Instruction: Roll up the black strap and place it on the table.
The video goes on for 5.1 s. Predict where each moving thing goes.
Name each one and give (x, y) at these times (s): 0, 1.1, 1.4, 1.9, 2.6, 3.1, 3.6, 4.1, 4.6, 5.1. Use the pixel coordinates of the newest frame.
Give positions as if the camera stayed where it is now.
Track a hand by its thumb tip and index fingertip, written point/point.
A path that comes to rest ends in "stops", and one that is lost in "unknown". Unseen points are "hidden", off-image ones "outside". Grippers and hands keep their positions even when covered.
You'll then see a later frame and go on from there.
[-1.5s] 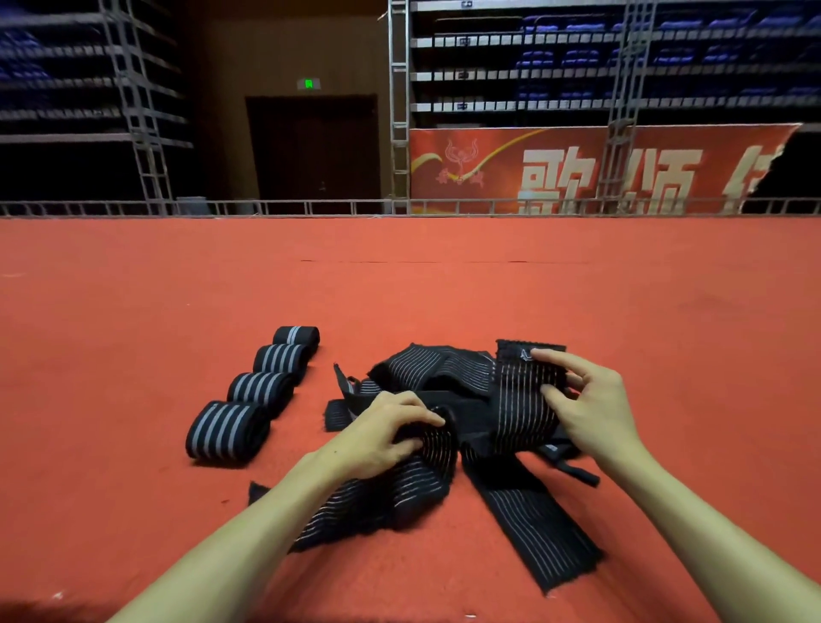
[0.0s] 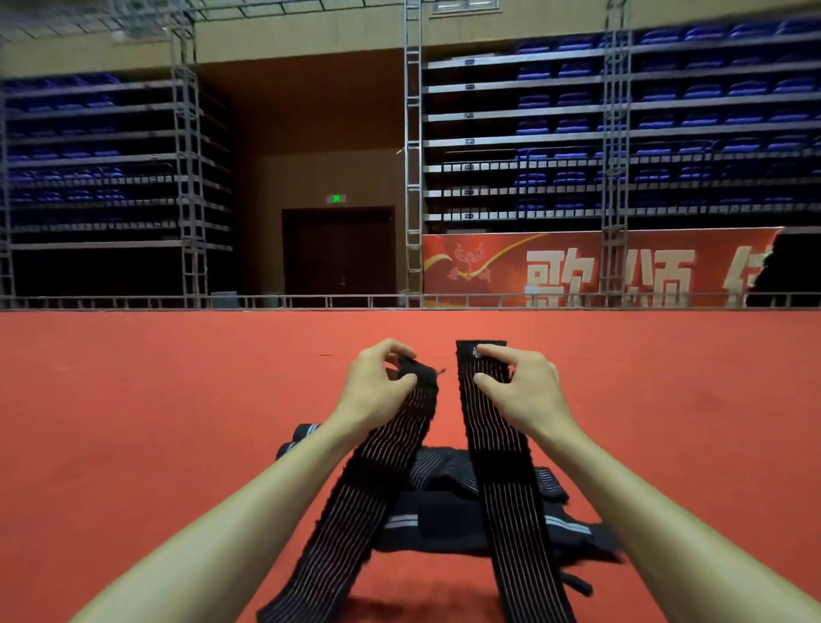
black pinstriped strap: (503, 482) (482, 501) (484, 504) (492, 500) (478, 505) (475, 513) (479, 510) (473, 492) (481, 498) (475, 492)
left hand: (408, 373)/(416, 355) (452, 383)/(451, 378) (456, 376)/(456, 375) (455, 375)/(456, 369) (448, 372)/(444, 364) (445, 363)/(430, 363) (447, 371)/(440, 364) (463, 406)/(455, 335) (486, 472)/(481, 388) (463, 557)/(478, 463)
right hand: (477, 372)/(475, 343) (482, 391)/(473, 363) (487, 386)/(481, 372) (495, 370)/(491, 365) (490, 371)/(494, 361) (487, 382)/(508, 376) (495, 367)/(513, 372) (486, 375)/(483, 351) (484, 368)/(481, 337) (493, 358)/(501, 322)

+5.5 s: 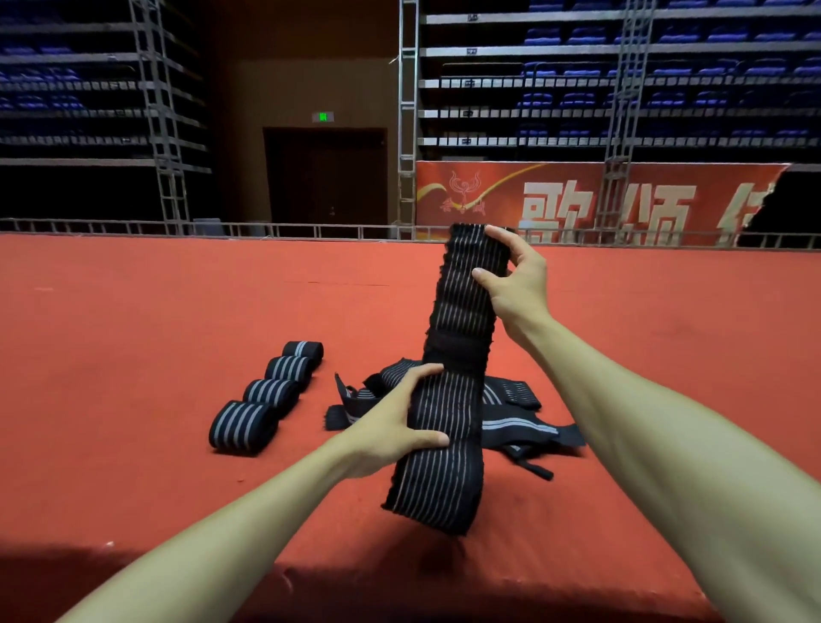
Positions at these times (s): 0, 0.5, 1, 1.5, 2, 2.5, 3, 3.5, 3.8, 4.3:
black pinstriped strap: (455, 383) (443, 437) (444, 449) (444, 453) (443, 461) (441, 422) (439, 376) (434, 367) (433, 366) (431, 361)
left hand: (443, 439)/(445, 370) (425, 485)/(426, 431) (411, 504)/(414, 472) (418, 504)/(418, 481) (430, 487)/(434, 471) (427, 357)/(428, 351) (432, 327)/(432, 326) (430, 316)/(432, 323) (431, 323)/(430, 312) (428, 325)/(427, 317)
right hand: (476, 274)/(483, 231) (450, 341)/(449, 303) (455, 363)/(452, 326) (454, 373)/(449, 336) (448, 394)/(444, 363) (447, 356)/(450, 335) (445, 331)/(447, 325) (443, 329)/(443, 321) (443, 326)/(444, 318) (440, 317)/(437, 315)

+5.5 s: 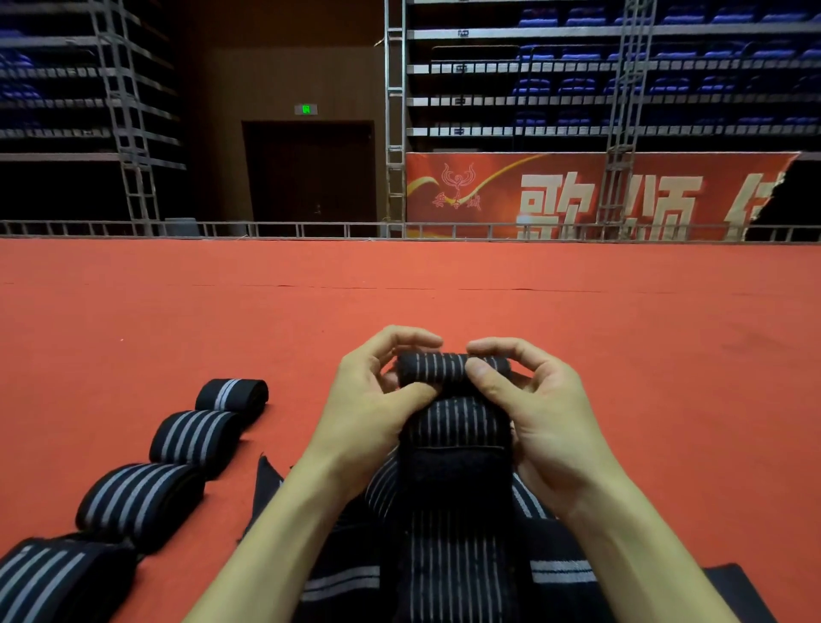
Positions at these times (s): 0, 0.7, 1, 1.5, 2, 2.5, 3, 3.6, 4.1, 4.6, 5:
black pinstriped strap: (455, 456) (446, 442) (456, 436) (458, 427) (459, 425) (459, 424) (461, 424) (456, 417) (455, 415) (463, 405) (457, 394)
left hand: (443, 390)/(447, 351) (426, 376)/(435, 351) (453, 371)/(448, 338) (444, 369)/(447, 340) (453, 342)/(453, 338) (450, 365)/(442, 340) (464, 361)/(446, 334) (451, 380)/(444, 334) (444, 347)/(449, 349) (471, 368)/(446, 336) (457, 384)/(450, 340)
right hand: (465, 370)/(461, 353) (473, 355)/(451, 360) (467, 372)/(468, 340) (463, 372)/(471, 329) (453, 369)/(459, 339) (460, 372)/(470, 332) (456, 375)/(467, 351) (466, 356)/(466, 332) (458, 384)/(465, 349) (460, 377)/(472, 342) (452, 374)/(465, 342)

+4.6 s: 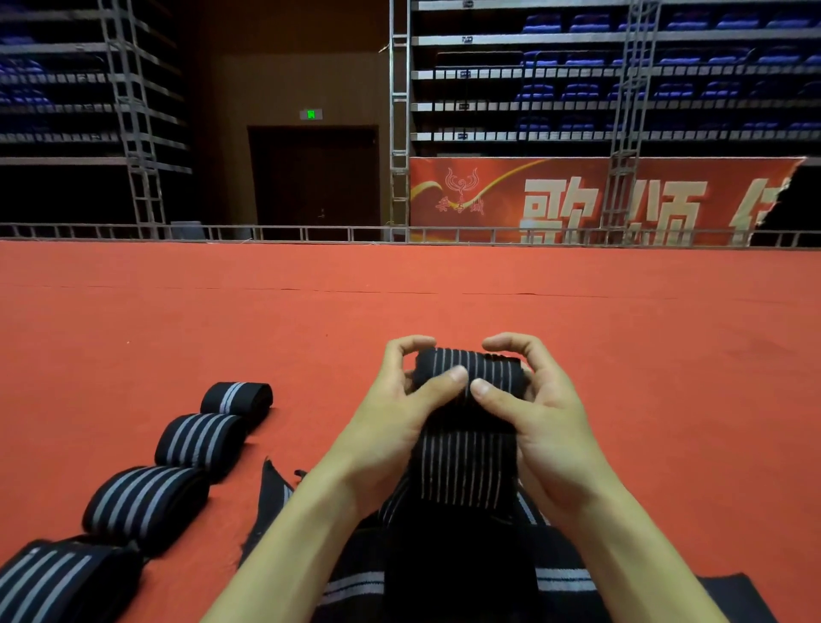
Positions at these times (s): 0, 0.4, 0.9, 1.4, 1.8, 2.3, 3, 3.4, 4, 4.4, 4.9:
black pinstriped strap: (468, 411) (463, 400) (464, 394) (458, 397) (455, 407) (449, 431) outside outside outside outside outside
left hand: (477, 375)/(451, 342) (462, 390)/(455, 347) (446, 382)/(442, 351) (437, 392)/(439, 365) (438, 401)/(432, 379) (430, 431)/(428, 403) (268, 565)/(285, 550) outside outside outside (94, 593)/(98, 595)
right hand: (466, 383)/(477, 349) (458, 381)/(471, 348) (467, 387)/(481, 348) (465, 399)/(477, 369) (464, 410)/(473, 379) (458, 433)/(466, 401) (315, 570)/(308, 555) outside outside outside (225, 599)/(248, 582)

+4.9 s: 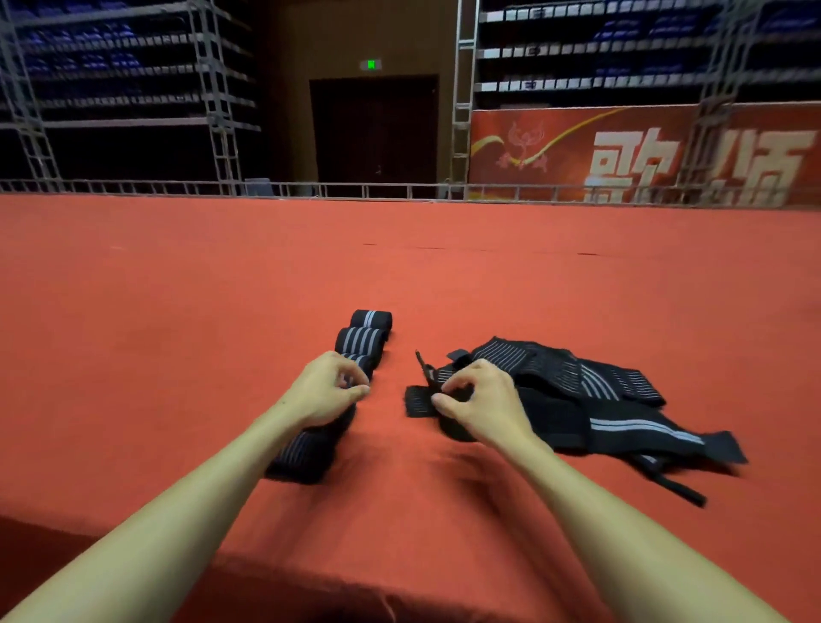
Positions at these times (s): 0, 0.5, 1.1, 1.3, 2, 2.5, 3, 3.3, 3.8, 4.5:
black pinstriped strap: (520, 360) (527, 363) (508, 367) (512, 354) (596, 303) (588, 294) (598, 297) (624, 284) (617, 316) (618, 337)
left hand: (368, 391)/(371, 391) (504, 346)/(501, 336) (499, 359)/(506, 342) (506, 339)/(520, 319) (583, 310)/(605, 269) (593, 283)/(610, 272) (570, 338)/(608, 283) (590, 311)/(622, 268) (564, 341)/(598, 302) (525, 363)/(573, 325)
right hand: (434, 397)/(442, 393) (556, 359)/(560, 353) (516, 360)/(513, 349) (520, 347)/(527, 333) (625, 274)/(614, 260) (598, 297)/(594, 262) (641, 280)/(639, 246) (683, 273)/(687, 236) (688, 293)/(693, 258) (707, 316)/(719, 281)

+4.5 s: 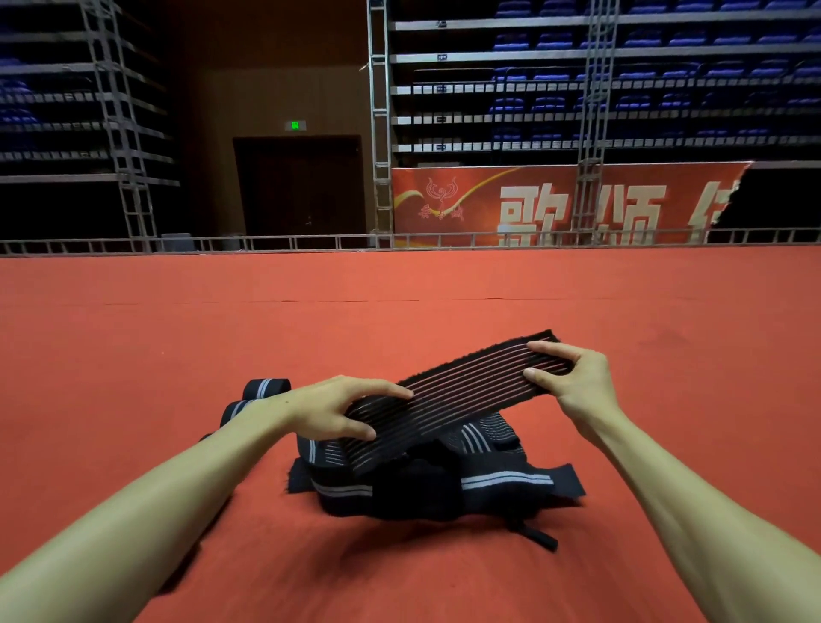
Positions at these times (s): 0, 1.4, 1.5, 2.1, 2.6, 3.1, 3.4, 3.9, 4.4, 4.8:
black pinstriped strap: (455, 398) (408, 493) (406, 510) (403, 528) (389, 537) (391, 530) (405, 515) (417, 481) (428, 465) (442, 471)
left hand: (373, 433)/(412, 393) (297, 506)/(337, 462) (300, 513)/(338, 471) (343, 504)/(365, 444) (331, 527)/(352, 472) (335, 521)/(354, 464) (321, 500)/(328, 471) unknown
right hand: (521, 373)/(526, 343) (508, 467)/(511, 438) (509, 470)/(514, 436) (345, 516)/(347, 504) (353, 513)/(342, 522) (359, 512)/(342, 509) (400, 473)/(368, 478) (417, 418)/(403, 402) (435, 402)/(424, 391) (450, 417)/(437, 410)

